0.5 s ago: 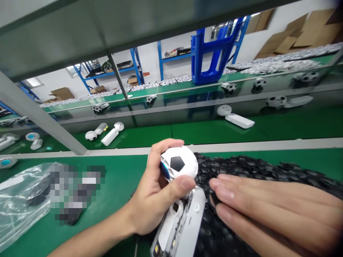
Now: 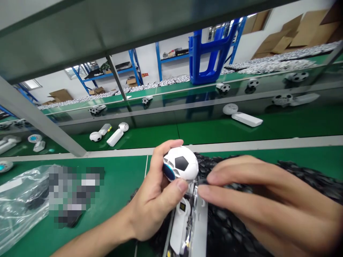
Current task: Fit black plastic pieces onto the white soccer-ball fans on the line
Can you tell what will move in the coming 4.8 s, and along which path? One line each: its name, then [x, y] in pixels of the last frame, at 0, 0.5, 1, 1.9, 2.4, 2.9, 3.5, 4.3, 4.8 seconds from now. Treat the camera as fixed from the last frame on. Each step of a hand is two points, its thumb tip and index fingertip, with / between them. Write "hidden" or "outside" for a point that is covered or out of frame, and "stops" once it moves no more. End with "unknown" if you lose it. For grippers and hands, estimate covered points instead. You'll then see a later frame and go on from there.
white soccer-ball fan: hidden hidden hidden [162, 125] [189, 129] stops
white soccer-ball fan: [242, 116] [242, 116] [242, 116] hidden hidden [245, 174] [165, 143] [182, 147] [199, 152]
black pentagon plastic piece: [182, 163] [189, 166] [195, 172] hidden hidden hidden hidden hidden hidden
black pentagon plastic piece: hidden hidden hidden hidden hidden hidden hidden [214, 184] [211, 175]
left hand: [187, 177]/[181, 143] [195, 187]/[192, 149] [214, 194]/[200, 159] [174, 130]/[170, 124] [181, 155]/[178, 148] [202, 181]/[199, 166] [171, 141]/[175, 141] [183, 151]/[186, 151] [204, 170]/[198, 162]
right hand: [196, 197]/[198, 188] [193, 188]/[200, 161] [189, 193]/[182, 172] unknown

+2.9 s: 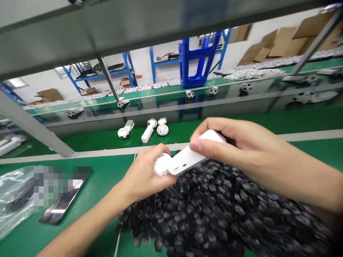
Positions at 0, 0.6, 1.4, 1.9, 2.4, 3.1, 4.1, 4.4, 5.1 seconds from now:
white soccer-ball fan: [185, 157] [131, 137] [145, 139] [155, 142] [168, 147] [170, 160] [123, 140] [131, 144] [147, 151]
black pentagon plastic piece: hidden hidden [176, 170] [175, 163] hidden hidden hidden hidden hidden
left hand: [174, 172]/[173, 159] [146, 137]/[151, 138] [157, 146]/[161, 146] [170, 160]/[169, 155] [180, 170]/[178, 161] [186, 189]/[178, 167] [130, 136]/[144, 134] [162, 176]/[167, 151] [175, 190]/[182, 167]
right hand: [183, 138]/[197, 150] [185, 181]/[182, 183] [191, 182]/[172, 173] [178, 164]/[176, 158] [168, 170]/[167, 160] [161, 182]/[167, 178] [179, 181]/[165, 177] unknown

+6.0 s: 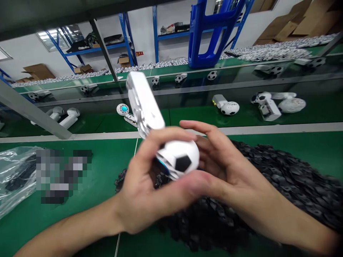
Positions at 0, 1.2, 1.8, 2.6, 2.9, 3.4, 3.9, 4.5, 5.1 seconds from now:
white soccer-ball fan: [163, 136] [172, 139] [177, 147] [148, 130] [144, 124] [173, 137] [184, 146] [189, 149] [192, 156]
black pentagon plastic piece: [183, 163] [182, 139] [185, 147] hidden hidden hidden hidden hidden hidden
black pentagon plastic piece: hidden [193, 159] [199, 165] [143, 112] [128, 96] [167, 129] [178, 140] [181, 146] [185, 152]
black pentagon plastic piece: hidden hidden hidden hidden hidden [203, 170] [198, 167] [202, 178] [201, 175]
left hand: [201, 177]/[191, 141] [190, 156]/[183, 128] [198, 174]/[189, 133] [161, 134]/[148, 116] [152, 103]/[149, 105] [173, 148]/[174, 111] [185, 166]/[185, 117] [188, 176]/[191, 117] [212, 193]/[204, 132]
right hand: [178, 177]/[177, 132] [192, 158]/[199, 152] [182, 171]/[185, 131] [212, 186]/[201, 192] [208, 184]/[194, 190] [225, 190]/[196, 191] [211, 181]/[197, 180] [188, 187]/[202, 175] [182, 173]/[183, 129]

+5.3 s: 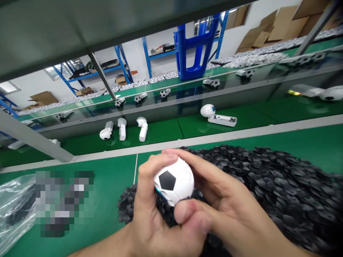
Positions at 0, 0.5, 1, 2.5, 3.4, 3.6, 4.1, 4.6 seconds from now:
white soccer-ball fan: [175, 182] [152, 159] [151, 169] [181, 196] [131, 131] [131, 131] [125, 130] [125, 130]
white soccer-ball fan: [122, 128] [122, 128] [122, 128] [122, 128] [122, 128] [135, 125] hidden [116, 149]
black pentagon plastic piece: [167, 180] [137, 141] hidden hidden hidden hidden hidden hidden
black pentagon plastic piece: [179, 185] [154, 160] [147, 137] [186, 165] hidden hidden hidden hidden
left hand: [208, 215]/[177, 155] [171, 176]/[152, 131] [151, 145]/[146, 124] [200, 193]/[187, 152] [142, 139]/[139, 131] [143, 138]/[139, 130] [156, 156]/[165, 138] [147, 147]/[153, 152]
right hand: [167, 199]/[165, 151] [170, 196]/[167, 169] [188, 195]/[189, 206] [170, 188]/[163, 161] [178, 133]/[177, 126] [169, 127]/[171, 122] [162, 132]/[166, 138] [177, 183]/[171, 176]

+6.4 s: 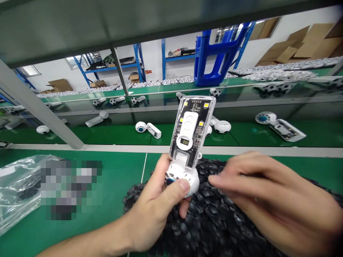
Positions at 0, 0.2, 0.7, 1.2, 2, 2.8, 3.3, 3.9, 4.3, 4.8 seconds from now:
white soccer-ball fan: hidden hidden hidden [223, 178] [163, 146] hidden [195, 172] [179, 162] [181, 159] [189, 165]
black pentagon plastic piece: hidden hidden hidden hidden hidden [200, 194] [191, 185] [178, 172] [166, 147] [179, 157]
left hand: [192, 175]/[189, 158] [199, 181]/[196, 167] [207, 191]/[203, 172] [216, 203]/[205, 174] [165, 140]/[148, 117] [202, 200]/[213, 173] [214, 216]/[211, 187] [202, 188]/[188, 152] [181, 156]/[170, 141] [184, 168]/[181, 147]

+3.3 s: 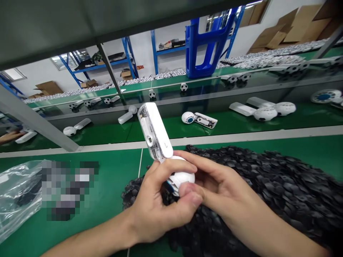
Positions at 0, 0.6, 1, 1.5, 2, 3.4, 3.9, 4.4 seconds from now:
white soccer-ball fan: [166, 156] [154, 147] [161, 146] [167, 152] [172, 158] [145, 149] [167, 154] [178, 164]
black pentagon plastic piece: [175, 171] [159, 159] [154, 139] [168, 148] [176, 158] hidden hidden hidden
black pentagon plastic piece: hidden hidden hidden [186, 169] [188, 175] [127, 131] [161, 148] [175, 160]
black pentagon plastic piece: hidden hidden hidden hidden hidden hidden [196, 181] [188, 181]
left hand: [197, 197]/[195, 172] [179, 171]/[170, 141] [166, 146]/[159, 133] [171, 157]/[169, 139] [180, 171]/[179, 145] [145, 138]/[144, 129] [172, 170]/[169, 131] [181, 190]/[185, 138]
right hand: [171, 182]/[164, 154] [183, 186]/[179, 154] [196, 189]/[190, 195] [191, 168]/[192, 169] [179, 175]/[178, 141] [186, 178]/[175, 181] [209, 204]/[192, 189] [189, 183]/[192, 174]

